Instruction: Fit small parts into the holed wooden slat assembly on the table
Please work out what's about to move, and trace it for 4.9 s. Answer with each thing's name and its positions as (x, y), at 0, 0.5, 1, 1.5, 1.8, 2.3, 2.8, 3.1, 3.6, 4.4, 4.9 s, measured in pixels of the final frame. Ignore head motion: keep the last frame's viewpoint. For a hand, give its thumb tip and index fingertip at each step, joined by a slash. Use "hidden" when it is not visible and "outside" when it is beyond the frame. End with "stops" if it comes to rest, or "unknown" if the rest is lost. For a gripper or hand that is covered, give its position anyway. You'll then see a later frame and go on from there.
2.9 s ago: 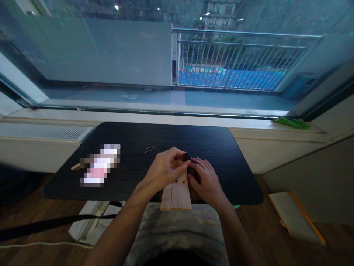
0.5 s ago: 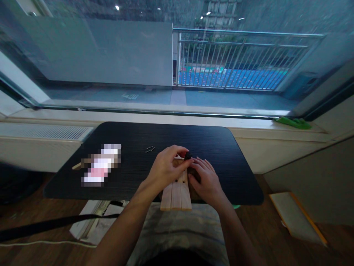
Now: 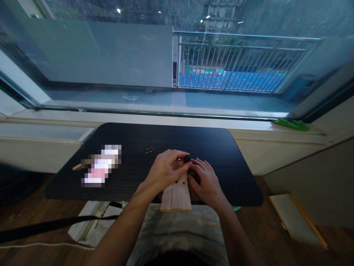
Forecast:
left hand: (190, 163)/(189, 156) (187, 161)/(189, 153) (185, 159)/(189, 153) (183, 159)/(189, 152) (183, 158)/(189, 152) (183, 159)/(191, 153) (184, 158)/(192, 153) (185, 158)/(193, 154) (187, 158)/(195, 155) (185, 159)/(193, 153) (187, 156)/(194, 151)

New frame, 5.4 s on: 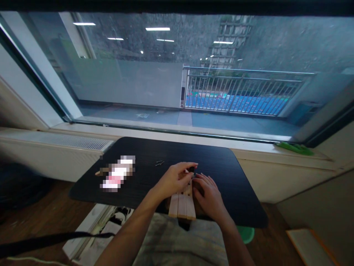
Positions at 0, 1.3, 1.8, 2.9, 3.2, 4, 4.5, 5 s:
black-handled screwdriver: (191, 171) hidden hidden hidden hidden (141, 158) (190, 171) (189, 172)
left hand: (192, 174)/(199, 166) (109, 171)/(109, 173) (108, 168)/(108, 170) (108, 171)/(108, 169) (107, 171)/(108, 170) (150, 158)/(148, 151) (195, 174)/(195, 167) (192, 176)/(193, 167)

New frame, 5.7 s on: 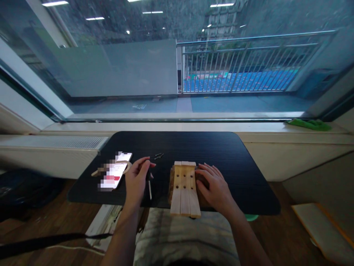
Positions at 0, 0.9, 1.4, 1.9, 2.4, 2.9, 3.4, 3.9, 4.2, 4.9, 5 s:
black-handled screwdriver: (149, 180) (149, 179) (149, 179) (144, 222) (158, 242) (155, 199) (155, 196) (155, 192) (147, 182) (183, 169) (186, 170)
small metal screw: hidden hidden hidden (171, 181) (190, 192) (201, 190) (199, 191) (198, 192) (198, 193) (194, 192) (194, 192)
left hand: (149, 160)/(149, 158) (156, 160)/(155, 160) (155, 159)/(156, 161) (168, 184)/(167, 188) (188, 196)/(191, 200) (156, 172)/(158, 173) (155, 173)/(157, 175) (152, 171)/(154, 169) (140, 168)/(140, 158) (189, 170)/(187, 157) (192, 173)/(192, 160)
right hand: (200, 180)/(194, 173) (200, 179)/(194, 172) (200, 179)/(194, 172) (199, 184)/(191, 176) (196, 196)/(190, 198) (207, 192)/(204, 192) (202, 191)/(200, 193) (201, 192)/(199, 193) (201, 192)/(199, 194) (198, 193)/(196, 197) (198, 193)/(195, 196)

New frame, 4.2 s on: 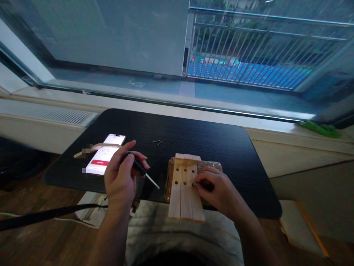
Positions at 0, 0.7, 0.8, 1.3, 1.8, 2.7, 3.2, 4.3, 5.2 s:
black-handled screwdriver: (141, 171) (185, 162) (187, 163) (191, 164) (192, 164) (198, 172) (203, 173) (199, 171) (200, 169)
holed wooden slat assembly: (186, 185) (186, 185) (186, 185) (186, 185) (186, 185) (186, 185) (186, 185) (186, 197) (185, 195)
left hand: (134, 154)/(134, 143) (191, 164)/(191, 149) (195, 168)/(197, 153) (198, 167)/(200, 154) (198, 168)/(202, 154) (204, 177)/(210, 166) (207, 177)/(214, 167) (205, 177)/(212, 166) (202, 173)/(211, 163)
right hand: (197, 184)/(195, 186) (194, 185)/(191, 189) (194, 185)/(191, 188) (195, 185)/(192, 189) (193, 185)/(191, 189) (202, 172)/(197, 176) (199, 174)/(193, 173) (191, 180)/(186, 179) (189, 180)/(187, 179)

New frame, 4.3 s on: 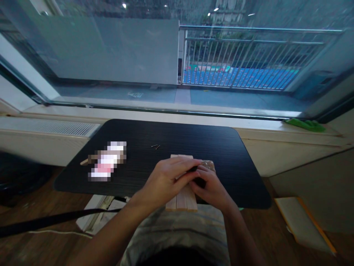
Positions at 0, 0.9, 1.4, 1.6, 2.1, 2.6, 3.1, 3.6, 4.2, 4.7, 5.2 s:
black-handled screwdriver: (193, 169) (194, 167) (193, 167) (192, 165) (193, 165) (182, 160) (182, 163) (185, 164) (186, 165) (182, 164) (182, 165)
holed wooden slat assembly: (183, 194) (182, 192) (181, 192) (181, 191) (182, 190) (177, 185) (179, 187) (180, 187) (179, 188) (176, 187) (176, 186)
left hand: (198, 174)/(205, 164) (197, 171)/(204, 162) (198, 172)/(201, 157) (197, 172)/(199, 159) (198, 172)/(201, 159) (184, 162)/(187, 152) (183, 168)/(188, 156) (185, 169)/(190, 158) (191, 168)/(193, 158) (186, 167)/(191, 157) (185, 167)/(190, 158)
right hand: (190, 181)/(185, 180) (188, 180)/(186, 180) (188, 179)/(185, 179) (188, 179)/(184, 178) (193, 179)/(187, 176) (187, 177)/(182, 177) (184, 177)/(182, 176) (185, 177)/(180, 176) stops

